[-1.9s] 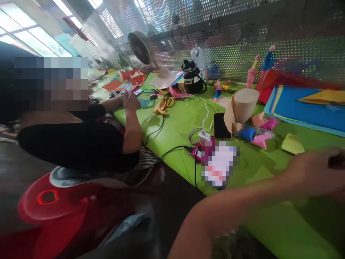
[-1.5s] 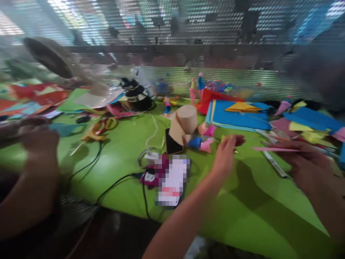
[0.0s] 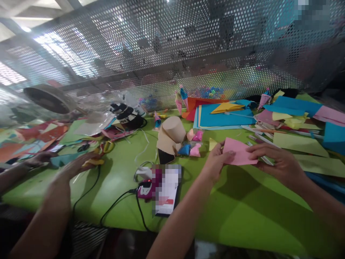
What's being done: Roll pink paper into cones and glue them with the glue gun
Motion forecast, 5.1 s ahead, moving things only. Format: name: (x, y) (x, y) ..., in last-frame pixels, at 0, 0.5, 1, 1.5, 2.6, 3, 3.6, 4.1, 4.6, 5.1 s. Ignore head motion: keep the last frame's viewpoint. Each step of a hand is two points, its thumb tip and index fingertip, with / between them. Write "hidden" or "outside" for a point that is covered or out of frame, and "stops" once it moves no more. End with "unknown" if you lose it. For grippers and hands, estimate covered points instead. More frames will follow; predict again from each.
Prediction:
pink paper piece: (239, 153) (246, 150) (241, 152) (243, 147) (242, 157) (246, 153) (248, 148) (253, 151) stops
left hand: (236, 150)/(230, 142) (240, 150)/(243, 147) (232, 146)/(242, 146) (230, 144)/(232, 137) (234, 146)/(244, 144) (241, 151)/(246, 149) (240, 152)/(242, 147) (247, 156)/(249, 147) (246, 156)/(248, 147) (243, 152)/(245, 153)
right hand: (253, 162)/(250, 159) (257, 151)/(256, 151) (255, 153)/(256, 153) (258, 152)/(258, 150) (255, 153)/(254, 150) (256, 152)/(257, 151) (255, 154)/(256, 154) (260, 149)/(265, 150) (257, 151)/(259, 151) (259, 149)/(261, 150)

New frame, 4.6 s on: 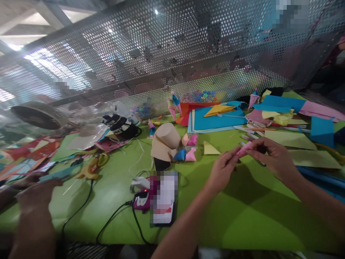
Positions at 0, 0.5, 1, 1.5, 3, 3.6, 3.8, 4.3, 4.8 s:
left hand: (238, 157)/(240, 147) (235, 153)/(238, 153) (232, 157)/(231, 160) (233, 157)/(233, 159) (238, 163)/(236, 164) (235, 166)/(237, 161) (232, 166)/(238, 159) stops

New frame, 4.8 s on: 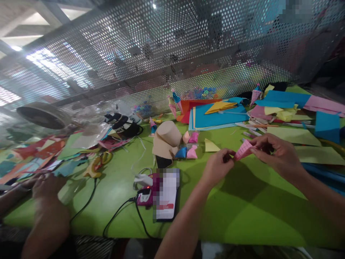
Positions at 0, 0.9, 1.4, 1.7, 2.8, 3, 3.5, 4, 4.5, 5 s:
pink paper piece: (244, 150) (239, 149) (235, 151) (236, 153) (242, 154) (244, 154) (247, 153) (246, 150) (247, 145) (245, 146)
left hand: (232, 162)/(236, 156) (240, 154)/(237, 156) (225, 143)/(239, 153) (235, 150)/(239, 153) (245, 159)/(248, 149) (244, 157)/(247, 148) (247, 159)/(247, 148) (241, 155)/(244, 146) (238, 154)/(242, 143) (235, 152)/(239, 143)
right hand: (251, 149)/(258, 151) (250, 154)/(257, 154) (250, 158)/(249, 154) (247, 160)/(245, 158) (244, 155)/(245, 154) (245, 153)/(248, 153) (250, 146)/(256, 148) (248, 147)/(260, 144) (248, 146)/(247, 149) (249, 144)/(247, 149)

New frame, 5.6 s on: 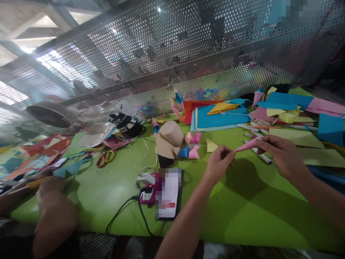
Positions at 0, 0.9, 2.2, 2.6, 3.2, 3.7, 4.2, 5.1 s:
left hand: (236, 151)/(232, 156) (233, 150)/(230, 155) (231, 153)/(231, 154) (231, 153)/(231, 154) (234, 155)/(236, 153) (231, 154)/(236, 153) (236, 157)/(238, 153) (245, 160)/(244, 158)
right hand: (256, 141)/(252, 146) (256, 143)/(260, 149) (256, 141)/(255, 145) (258, 140)/(258, 146) unknown

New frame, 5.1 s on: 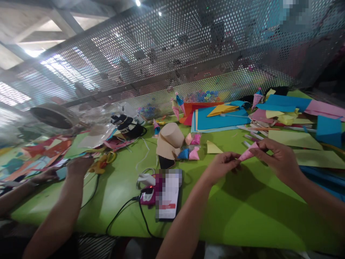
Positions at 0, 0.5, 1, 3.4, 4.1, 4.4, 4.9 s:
pink paper piece: (248, 153) (247, 156) (244, 155) (246, 145) (249, 146) stops
left hand: (244, 161)/(244, 160) (244, 158)/(248, 165) (245, 158)/(247, 162) (235, 154)/(232, 157) (237, 157)/(234, 156) (237, 156)/(235, 157) (236, 157)/(235, 149)
right hand: (251, 150)/(262, 157) (246, 159)/(258, 163) (248, 155)/(246, 160) (253, 147)/(251, 145) (253, 146)/(253, 146) (253, 144)/(253, 145) (255, 141)/(252, 144)

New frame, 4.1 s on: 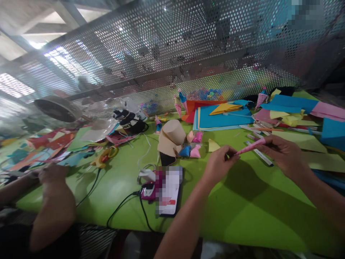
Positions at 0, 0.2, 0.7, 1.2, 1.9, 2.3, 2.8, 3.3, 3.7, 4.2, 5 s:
pink paper piece: (252, 146) (253, 146) (253, 146) (254, 145) (246, 154) (246, 153) (249, 149) (252, 146) (248, 147) (251, 145) (251, 145)
left hand: (239, 156)/(236, 155) (239, 155)/(237, 156) (239, 156)/(237, 149) (239, 156)/(239, 151) (245, 163)/(243, 157) (244, 161)/(239, 159) (231, 148)/(234, 152) (242, 160)/(241, 147) (239, 151)/(238, 148) (235, 149)/(235, 150) (231, 148)/(231, 153)

